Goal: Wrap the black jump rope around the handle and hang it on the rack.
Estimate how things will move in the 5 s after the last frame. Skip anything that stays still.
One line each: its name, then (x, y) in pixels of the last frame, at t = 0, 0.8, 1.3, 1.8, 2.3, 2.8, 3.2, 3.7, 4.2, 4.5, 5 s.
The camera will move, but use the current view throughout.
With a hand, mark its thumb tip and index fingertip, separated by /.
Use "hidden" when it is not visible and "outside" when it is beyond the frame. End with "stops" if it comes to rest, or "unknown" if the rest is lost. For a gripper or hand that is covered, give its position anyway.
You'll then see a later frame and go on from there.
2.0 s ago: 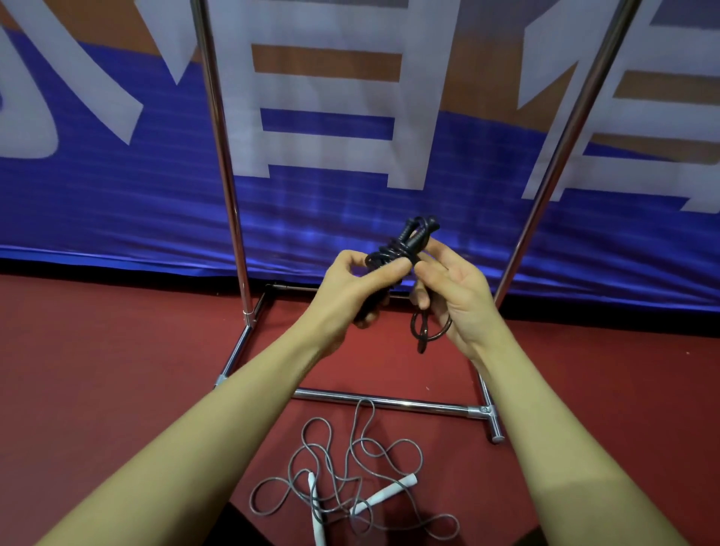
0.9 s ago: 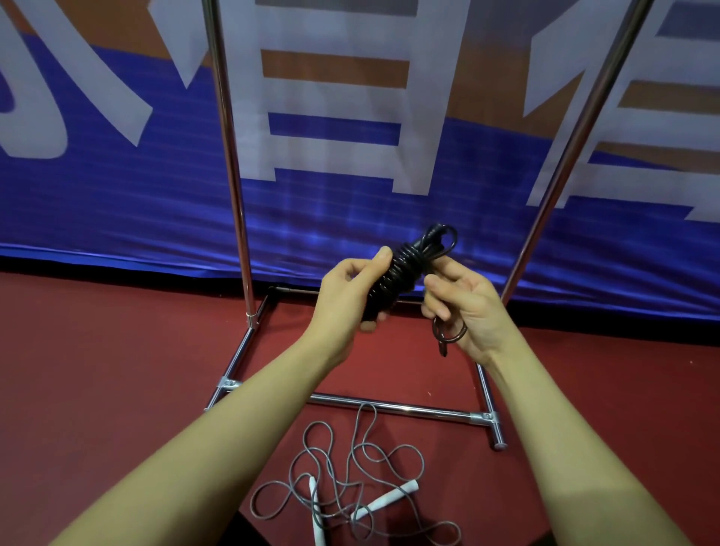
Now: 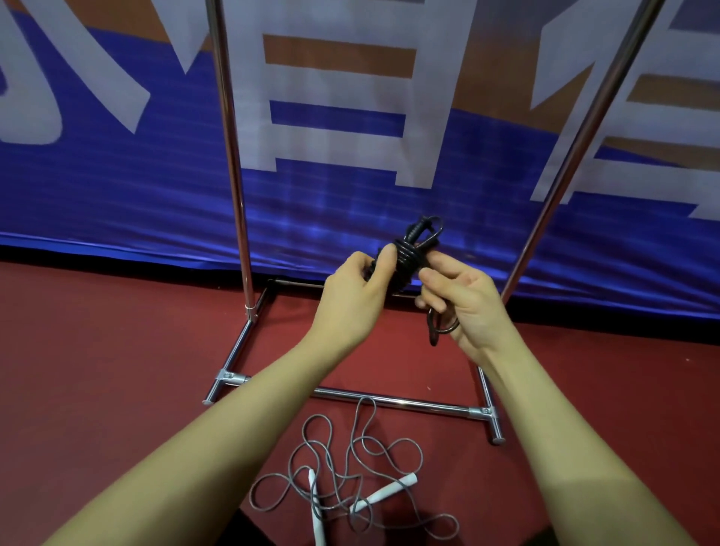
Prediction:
black jump rope: (403, 261) (411, 263) (399, 276) (396, 268) (373, 258) (366, 263) (363, 263) (383, 274) (364, 268) (366, 281) (377, 273)
left hand: (391, 242)/(383, 281) (408, 261)/(409, 274) (390, 234)/(408, 288) (407, 255)/(383, 291) (377, 231)/(363, 276) (367, 239)/(352, 284) (362, 240)/(344, 286) (386, 244)/(369, 290) (358, 232)/(355, 281) (392, 241)/(381, 279) (388, 260)/(386, 266)
right hand: (417, 275)/(407, 252) (424, 274)/(420, 247) (419, 277)/(406, 247) (408, 272)/(402, 248) (405, 270)/(397, 253) (420, 258)/(415, 252) (409, 263)/(414, 272) (439, 259)/(437, 273) (419, 274)/(419, 273) (434, 266)/(425, 280) (449, 250)/(444, 252)

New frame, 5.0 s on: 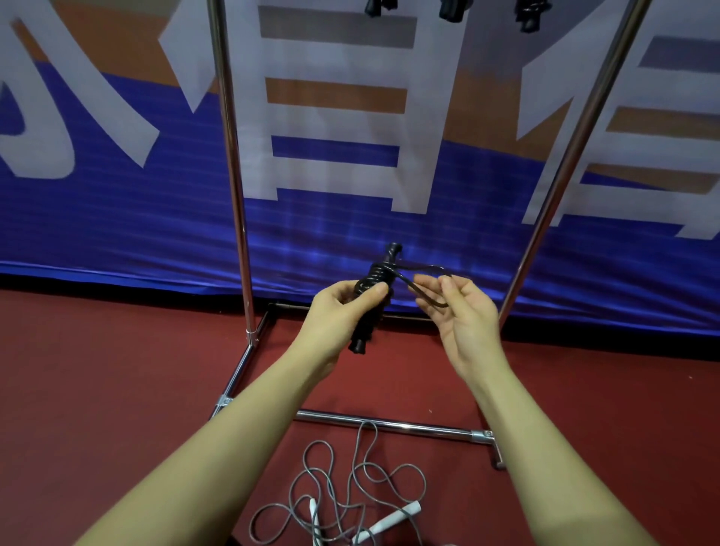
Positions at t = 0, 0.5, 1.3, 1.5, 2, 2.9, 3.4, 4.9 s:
black jump rope: (374, 298) (387, 300) (385, 304) (386, 295) (386, 282) (411, 298) (398, 297) (391, 317)
left hand: (384, 286)/(382, 291) (375, 276)/(388, 294) (399, 264)/(399, 302) (415, 307)/(397, 297) (392, 286)/(380, 277) (389, 276)/(392, 322) (378, 269)/(386, 326) (395, 260)/(422, 320)
right hand: (442, 276)/(437, 278) (436, 280)/(439, 286) (428, 279)/(439, 286) (436, 279)/(446, 286) (423, 281)/(434, 288) (436, 287)/(451, 294) (421, 295)/(438, 302) (430, 296)/(445, 299)

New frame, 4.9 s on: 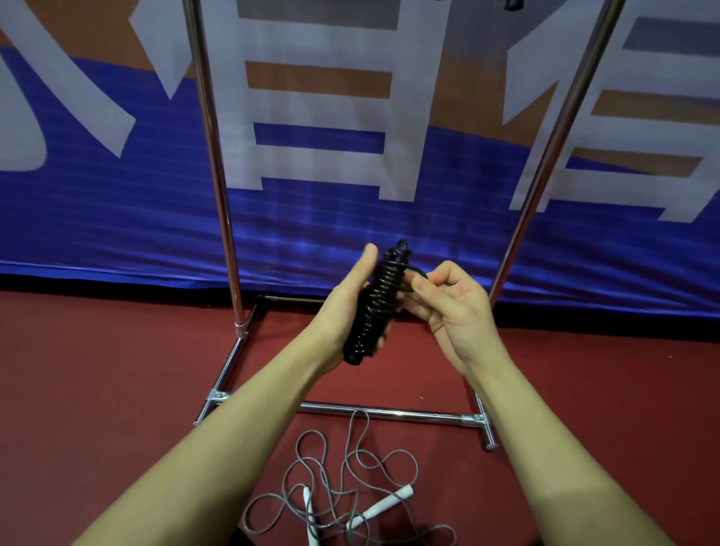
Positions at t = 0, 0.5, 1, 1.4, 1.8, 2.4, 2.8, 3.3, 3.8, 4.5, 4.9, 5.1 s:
black jump rope: (377, 304) (377, 289) (382, 285) (383, 285) (395, 297) (387, 320) (374, 310) (379, 308) (384, 305) (389, 312) (400, 312) (400, 315)
left hand: (379, 246)/(409, 306) (381, 253)/(360, 306) (388, 265)/(373, 299) (386, 266)/(371, 296) (401, 266)/(388, 307) (402, 267)/(419, 295) (390, 267)/(388, 289) (396, 284)/(394, 294) (399, 281)/(395, 283) (403, 287)/(400, 301) (405, 282)/(404, 298) (418, 278)/(419, 302)
right hand: (416, 282)/(431, 284) (407, 277)/(415, 275) (416, 276)/(426, 279) (419, 271)/(421, 276) (429, 261)/(429, 265) (427, 260)/(429, 266) (417, 270)/(419, 270) (409, 281)/(413, 282) (412, 278)/(416, 266) (414, 271)/(407, 269) (418, 271)/(428, 279) (420, 270)/(431, 275)

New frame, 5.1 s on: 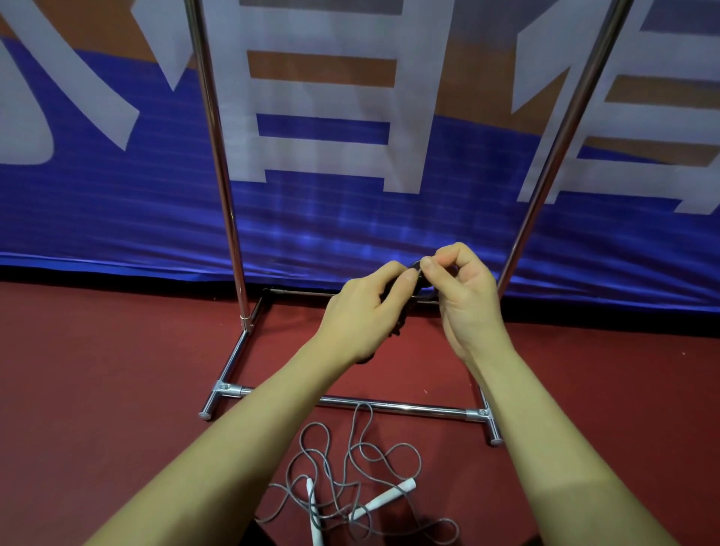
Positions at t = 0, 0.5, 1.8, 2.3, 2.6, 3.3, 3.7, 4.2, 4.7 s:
black jump rope: (401, 308) (396, 319) (407, 289) (406, 286) (395, 299) (392, 313) (384, 320) (384, 321) (425, 234)
left hand: (419, 270)/(420, 295) (411, 261)/(433, 282) (402, 257)/(399, 295) (417, 258)/(415, 283) (417, 259)/(407, 292) (414, 264)/(411, 279) (420, 285)/(424, 263) (416, 276)/(425, 262) (442, 162)/(421, 174)
right hand: (421, 262)/(433, 267) (419, 256)/(425, 259) (421, 259)/(414, 253) (424, 252)/(418, 242) (421, 252)/(412, 251) (445, 248)/(447, 246) (453, 242)/(455, 242) (462, 223)/(463, 222) (528, 95)/(529, 92)

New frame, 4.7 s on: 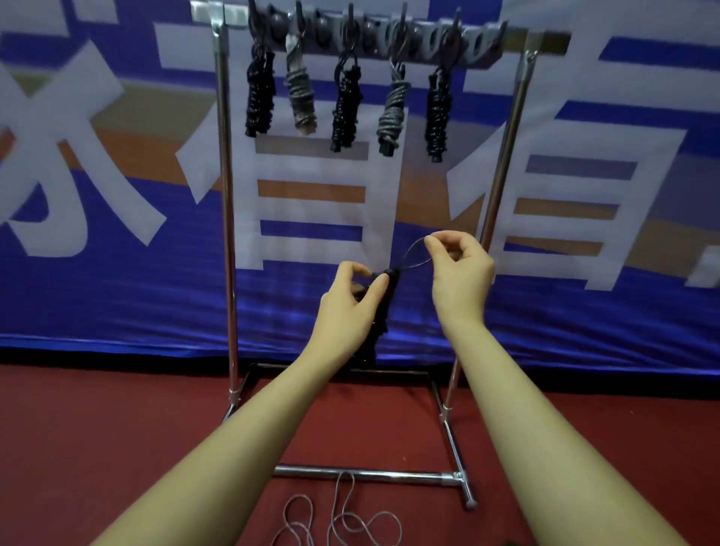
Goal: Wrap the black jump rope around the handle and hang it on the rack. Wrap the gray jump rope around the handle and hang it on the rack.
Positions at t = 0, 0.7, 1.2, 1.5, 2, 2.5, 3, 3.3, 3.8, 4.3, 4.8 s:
black jump rope: (378, 313) (445, 124) (465, 84) (457, 115) (463, 116) (472, 155) stops
gray jump rope with white handles: (341, 524) (341, 524) (341, 524) (341, 524) (341, 524) (341, 524) (341, 524) (341, 524) (331, 529) (326, 503) (333, 442)
left hand: (385, 273)/(375, 278) (455, 83)/(450, 100) (473, 50)/(468, 66) (481, 83)/(467, 95) (470, 113)/(456, 82) (389, 241)/(388, 229) (326, 411)/(327, 401) (323, 475)/(322, 473) (329, 531)/(333, 528) (331, 490)/(332, 495) (330, 345)/(331, 348)
right hand: (430, 237)/(430, 235) (497, 57)/(494, 59) (509, 30)/(505, 32) (506, 46)/(504, 34) (505, 81)/(502, 59) (445, 240)/(437, 229) (370, 415)/(365, 408) (356, 495)/(349, 488) outside (353, 467)/(349, 468) unknown

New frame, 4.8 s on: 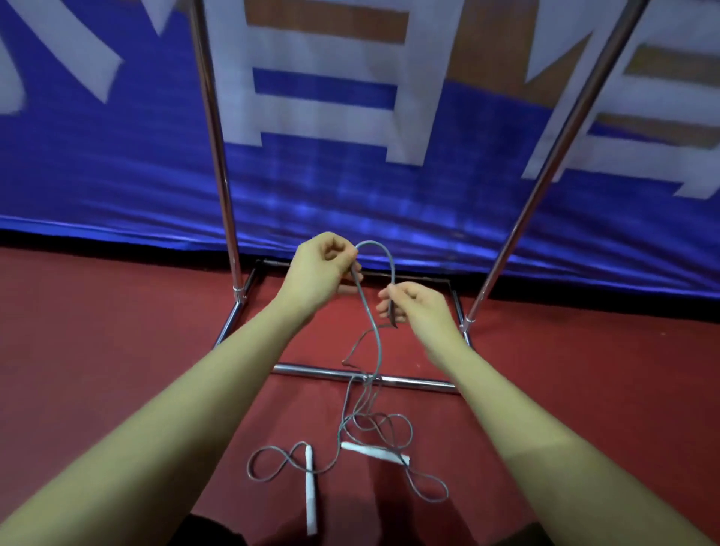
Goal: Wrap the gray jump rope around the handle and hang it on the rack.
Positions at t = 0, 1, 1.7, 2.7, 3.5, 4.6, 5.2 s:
gray jump rope with white handles: (362, 394) (395, 348) (369, 343) (395, 322) (396, 316) (375, 305) (405, 326)
left hand: (353, 250)/(354, 256) (394, 279)/(412, 286) (349, 227)/(353, 232) (387, 234)/(398, 229) (404, 282)/(415, 290) (349, 223)/(348, 236) (404, 292)/(380, 263)

